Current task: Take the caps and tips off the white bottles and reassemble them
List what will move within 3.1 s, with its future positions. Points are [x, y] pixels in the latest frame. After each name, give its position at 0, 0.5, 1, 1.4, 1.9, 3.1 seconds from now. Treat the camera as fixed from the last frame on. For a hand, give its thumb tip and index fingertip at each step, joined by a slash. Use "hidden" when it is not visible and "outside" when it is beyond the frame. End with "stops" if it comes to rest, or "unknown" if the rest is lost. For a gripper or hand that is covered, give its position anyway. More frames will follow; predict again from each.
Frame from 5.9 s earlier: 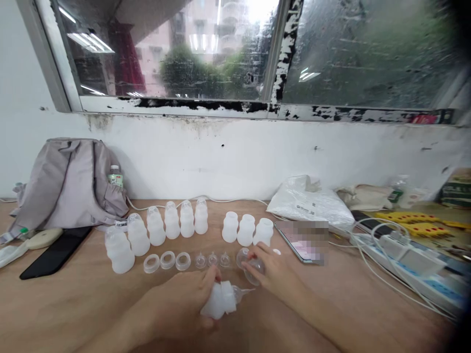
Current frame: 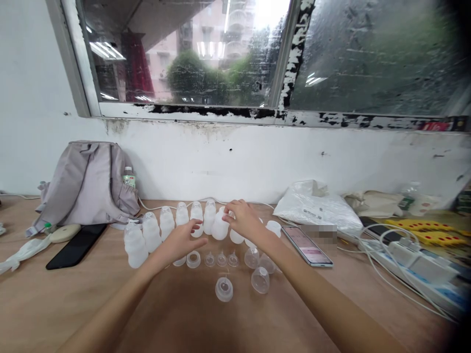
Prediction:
white screw ring: [224, 290] [223, 289] [223, 297] [196, 322] [161, 287] [158, 280]
clear silicone tip: [224, 284] [224, 284] [224, 292] [198, 318] [212, 276] [212, 275]
left hand: [209, 240]/[204, 224] [219, 294]/[217, 269] [225, 312]/[224, 291] [202, 338]/[198, 318] [166, 294]/[165, 283] [210, 266]/[209, 249]
right hand: [225, 217]/[224, 216] [225, 220]/[224, 212] [224, 299]/[223, 290] [207, 316]/[204, 318] [215, 281]/[211, 272] [211, 209]/[210, 197]

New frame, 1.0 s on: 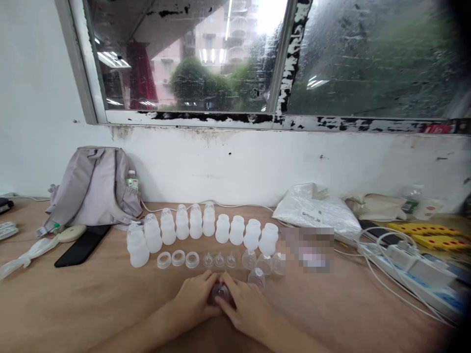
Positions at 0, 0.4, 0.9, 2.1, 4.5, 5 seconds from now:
white screw ring: [219, 296] [192, 318] [160, 285] [160, 272] stops
clear silicone tip: [220, 291] [194, 314] [209, 276] stops
white bottle: [209, 223] [209, 223] [209, 223] [208, 224] [234, 273] [203, 255]
clear dome cap: [209, 206] [209, 206] [209, 206] [209, 206] [247, 263] [273, 285]
white screw ring: hidden hidden hidden hidden [243, 267] [220, 242]
left hand: [221, 311]/[221, 290] [198, 333]/[195, 315] [165, 291]/[165, 281] [207, 266]/[206, 249] [234, 282]/[234, 256] [222, 259]/[218, 251]
right hand: [220, 298]/[220, 289] [202, 313]/[200, 314] [212, 280]/[208, 272] [209, 211]/[209, 200] [254, 277]/[251, 253] [226, 250]/[218, 234]

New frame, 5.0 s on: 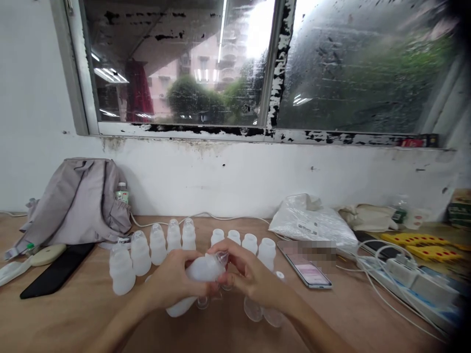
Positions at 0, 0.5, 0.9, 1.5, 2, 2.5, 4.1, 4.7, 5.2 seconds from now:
white bottle: [193, 284] [198, 292] [205, 279] [206, 248] [206, 244] stops
white screw ring: [213, 265] [221, 264] [221, 259] [244, 243] [240, 262] [229, 257] [167, 303] stops
clear silicone tip: [222, 258] [227, 255] [227, 253] [245, 237] [239, 254] [230, 252] [220, 301] stops
white bottle: [188, 238] [188, 238] [188, 238] [188, 238] [188, 238] [188, 238] [188, 238] [192, 242] [218, 265]
clear dome cap: [188, 224] [188, 224] [188, 224] [188, 224] [188, 224] [188, 224] [188, 224] [191, 227] [226, 253]
left hand: [215, 285]/[211, 274] [222, 274]/[222, 276] [219, 274]/[217, 265] [207, 244]/[203, 235] [206, 239]/[204, 229] [233, 266]/[226, 248] [184, 253]/[185, 240] [194, 232]/[191, 227] [233, 268]/[226, 239]
right hand: [219, 276]/[211, 256] [228, 247]/[231, 255] [232, 249]/[227, 251] [250, 236]/[243, 235] [242, 251]/[236, 254] [236, 250]/[232, 252] [225, 286]/[221, 276] [232, 261]/[230, 257] [232, 247]/[224, 242]

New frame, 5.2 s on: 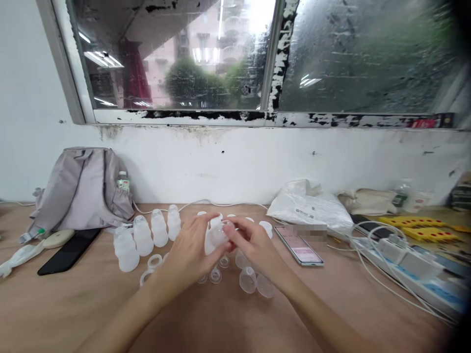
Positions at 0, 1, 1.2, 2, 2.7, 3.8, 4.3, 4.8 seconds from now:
white bottle: [211, 241] [237, 332] [222, 326] [208, 295] [207, 260] hidden [209, 276] [191, 235]
clear dome cap: [220, 231] [255, 326] [271, 312] [282, 281] stops
white screw ring: hidden [245, 326] [227, 319] [217, 284] [219, 241] [215, 231] [229, 238] [233, 226]
clear silicone tip: hidden hidden [241, 317] [230, 280] [228, 237] [223, 222] [235, 230] [237, 219]
left hand: [227, 245]/[221, 219] [225, 326]/[227, 324] [212, 322]/[214, 310] [204, 302]/[207, 270] [210, 266]/[207, 247] unknown

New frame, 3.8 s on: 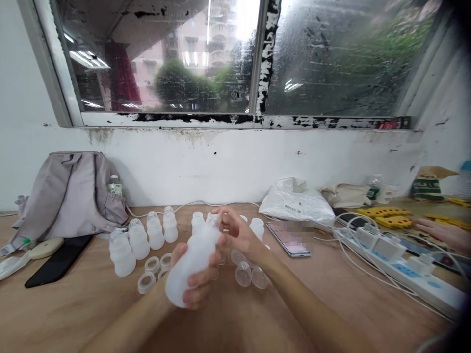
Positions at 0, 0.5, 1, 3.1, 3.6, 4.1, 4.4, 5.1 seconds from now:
white bottle: hidden [207, 269] [188, 233] [186, 227] stops
white screw ring: [212, 228] [225, 234] [228, 223] [226, 313] [220, 276] [209, 285] [194, 288] [181, 277]
clear silicone tip: [219, 220] [230, 226] [232, 216] hidden [222, 267] [211, 277] [215, 266] [226, 270]
right hand: [218, 239]/[215, 217] [230, 214]/[228, 221] [232, 212]/[225, 212] [228, 306]/[220, 299] [229, 266]/[223, 271] [224, 279]/[212, 279] [223, 269]/[213, 263] [233, 273]/[226, 270]

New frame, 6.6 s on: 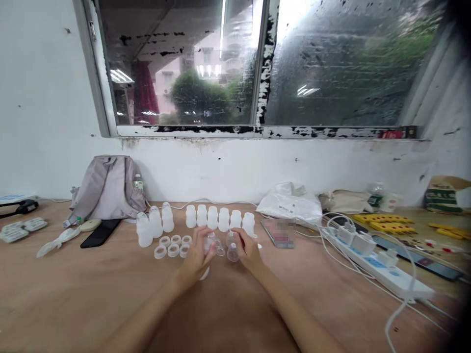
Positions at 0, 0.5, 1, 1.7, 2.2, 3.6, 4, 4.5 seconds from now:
white bottle: [206, 258] [216, 267] [214, 287] [215, 281] [210, 304] [216, 273] [214, 264] [215, 280]
clear dome cap: [211, 239] [228, 249] [232, 258] [230, 252] [263, 228] hidden hidden [267, 248]
left hand: [212, 243]/[213, 232] [227, 269]/[226, 257] [222, 274]/[232, 280] [222, 264]/[234, 271] [223, 298]/[237, 303] [226, 266]/[226, 254] [226, 265]/[218, 249] [223, 276]/[229, 269]
right hand: [237, 234]/[231, 232] [223, 244]/[227, 249] [231, 246]/[235, 258] [233, 238]/[235, 251] [269, 219]/[264, 226] unknown

